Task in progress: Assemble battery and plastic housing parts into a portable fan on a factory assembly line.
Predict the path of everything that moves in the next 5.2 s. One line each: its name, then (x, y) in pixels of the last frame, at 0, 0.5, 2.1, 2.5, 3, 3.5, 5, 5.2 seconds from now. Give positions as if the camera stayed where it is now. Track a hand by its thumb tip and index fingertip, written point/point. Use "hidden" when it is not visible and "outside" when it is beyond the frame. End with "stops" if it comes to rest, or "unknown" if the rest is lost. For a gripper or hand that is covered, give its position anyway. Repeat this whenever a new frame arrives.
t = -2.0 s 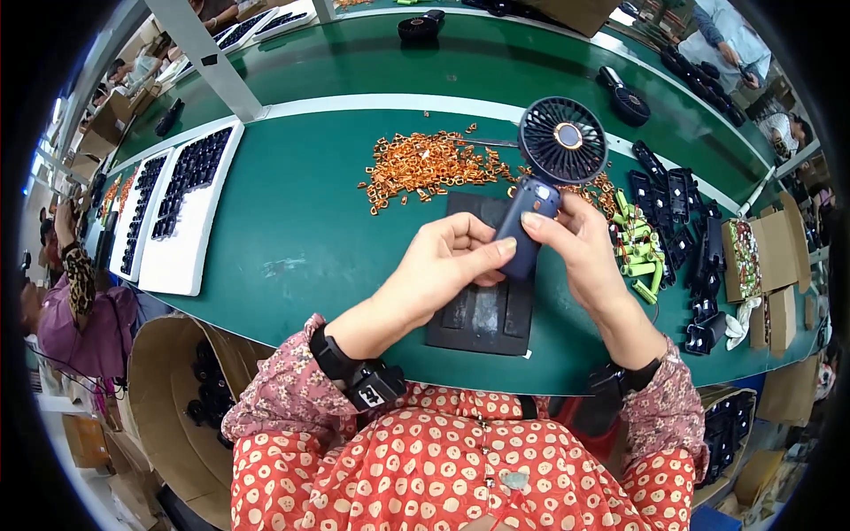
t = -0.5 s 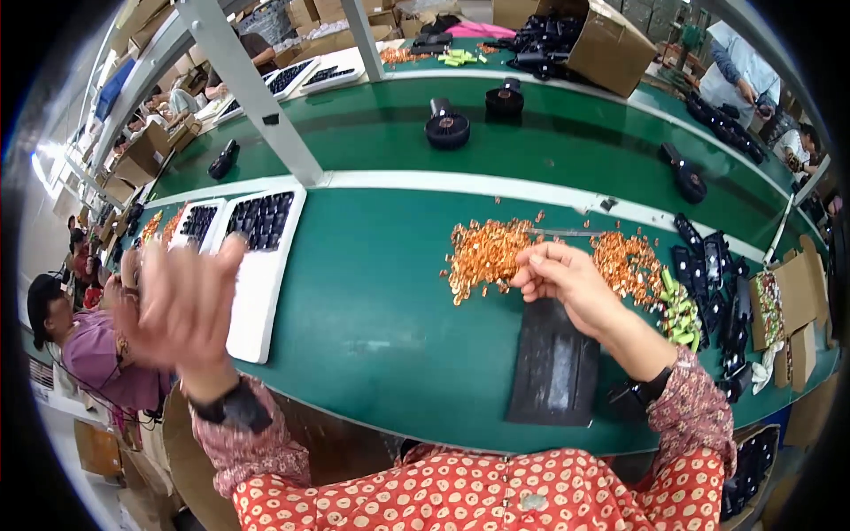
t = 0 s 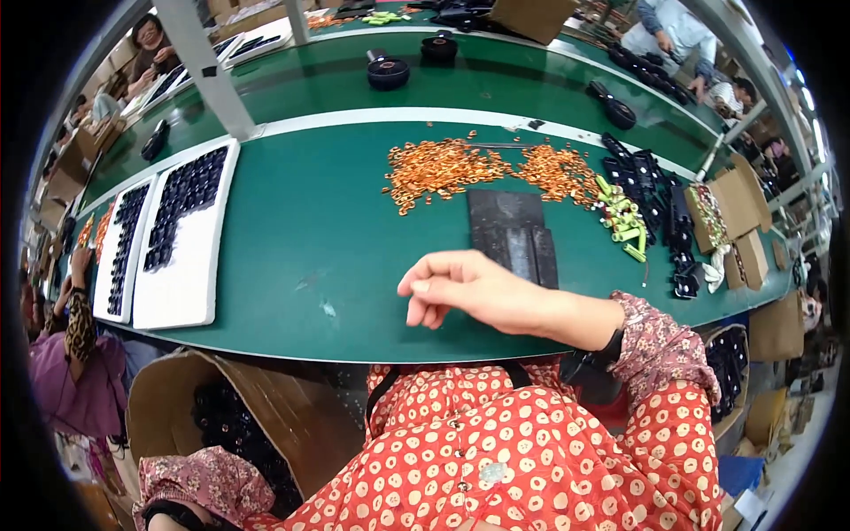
bunch of navy fan heads: hidden hidden hidden hidden hidden hidden (299, 463) (298, 492)
left hand: (121, 513)/(131, 508) (101, 368)/(114, 369) (262, 512)/(274, 516) (307, 474)/(297, 475) (349, 503)/(348, 509) (309, 471)/(306, 483) (278, 477)/(286, 460) (276, 501)/(280, 481)
right hand: (420, 283)/(409, 295) (422, 309)/(410, 318) (310, 500)/(299, 489) (295, 467)/(291, 452) (396, 476)/(397, 468) (289, 400)/(268, 388) (294, 447)/(313, 432) (292, 468)/(298, 455)

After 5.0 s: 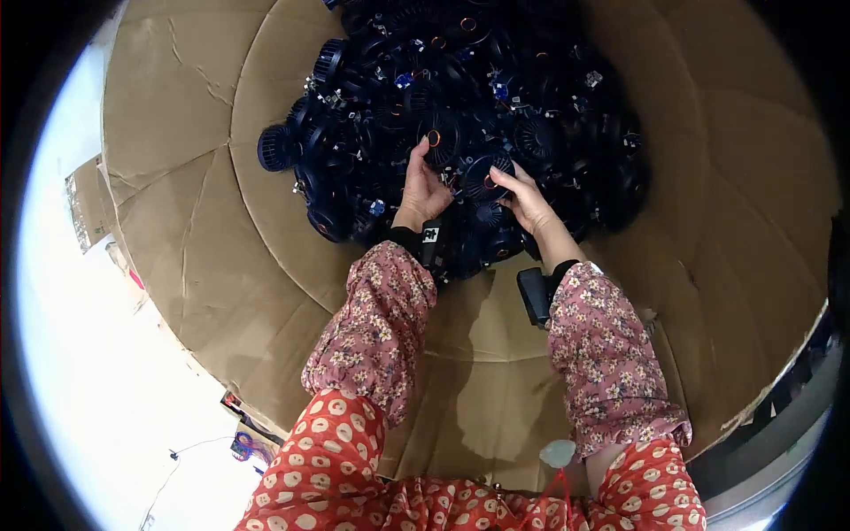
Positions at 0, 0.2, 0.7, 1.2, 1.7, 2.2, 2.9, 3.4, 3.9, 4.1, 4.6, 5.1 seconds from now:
bunch of navy fan heads: (461, 159) (407, 166) (524, 253) (668, 270) (581, 123) stops
bunch of navy fan heads: hidden hidden hidden hidden hidden hidden (432, 145) (430, 142) (434, 139) (432, 138) (432, 139) (416, 117)
left hand: (432, 136)/(456, 133) (389, 143)/(420, 134) (536, 326)/(567, 289) (682, 360)/(707, 330) (385, 165)/(381, 169) (423, 190)/(400, 191) (419, 120)/(407, 123) (422, 118)/(416, 121) (430, 123)/(417, 115) (431, 120)/(415, 111) (438, 122)/(418, 113) (433, 117)/(409, 101)
right hand: (496, 171)/(502, 162) (461, 169)/(469, 153) (597, 405)/(637, 365) (693, 372)/(721, 354) (450, 210)/(460, 200) (432, 185)/(466, 165) (468, 141)/(464, 149) (445, 132)/(461, 139) (450, 127)/(442, 144) (450, 129)/(440, 148) (451, 135)/(445, 148) (444, 123)/(448, 119)

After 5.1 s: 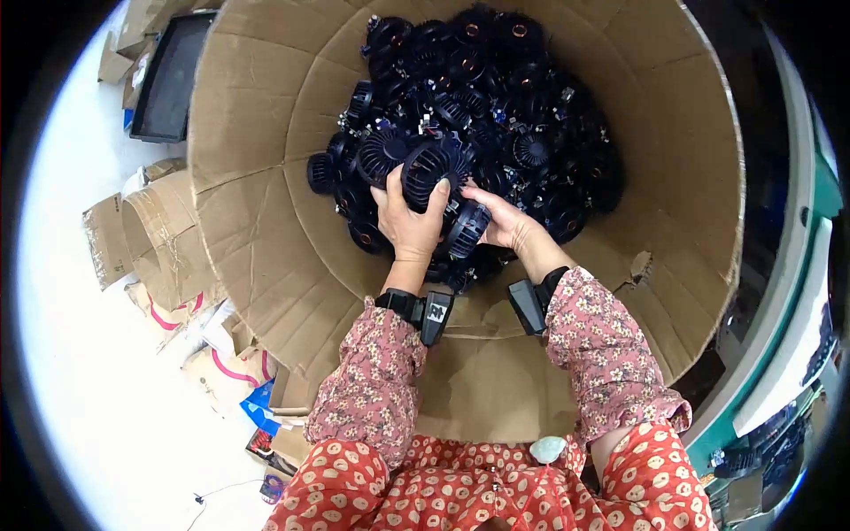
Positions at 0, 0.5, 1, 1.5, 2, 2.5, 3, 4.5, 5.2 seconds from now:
bunch of navy fan heads: (425, 183) (460, 97) (631, 159) (625, 142) (596, 141) (583, 146) (604, 142) stops
bunch of navy fan heads: hidden hidden hidden hidden hidden hidden hidden (367, 135) (329, 108)
left hand: (455, 184)/(412, 162) (500, 148)/(450, 90) (640, 177)/(635, 128) (652, 139)/(655, 112) (596, 103)/(605, 87) (572, 88)/(580, 66) (325, 109)/(308, 120) (348, 116)/(362, 134) (301, 92)/(321, 93)
right hand: (468, 188)/(466, 175) (527, 135)/(517, 89) (648, 208)/(648, 187) (585, 214)/(629, 220) (603, 228)/(624, 230) (615, 255)/(635, 247) (382, 94)/(396, 106) (362, 133)/(378, 120) (329, 121)/(347, 84)

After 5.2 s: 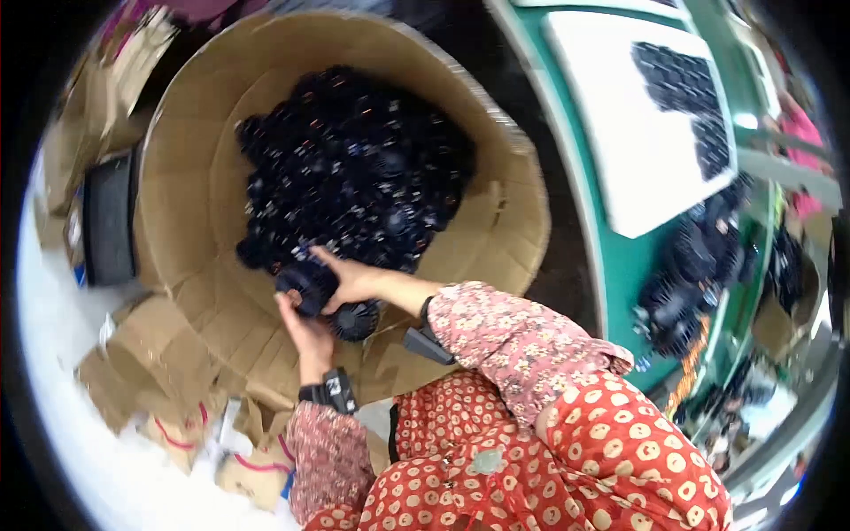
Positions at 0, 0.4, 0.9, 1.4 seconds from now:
bunch of navy fan heads: (323, 297) (639, 362) (711, 319) (687, 300)
left hand: (279, 299)/(297, 277) (629, 403)/(624, 290) (737, 295)/(730, 277) (675, 234)/(671, 226)
right hand: (334, 318)/(320, 248) (613, 396)/(700, 286) (703, 342)/(728, 289) (711, 323)/(705, 290)

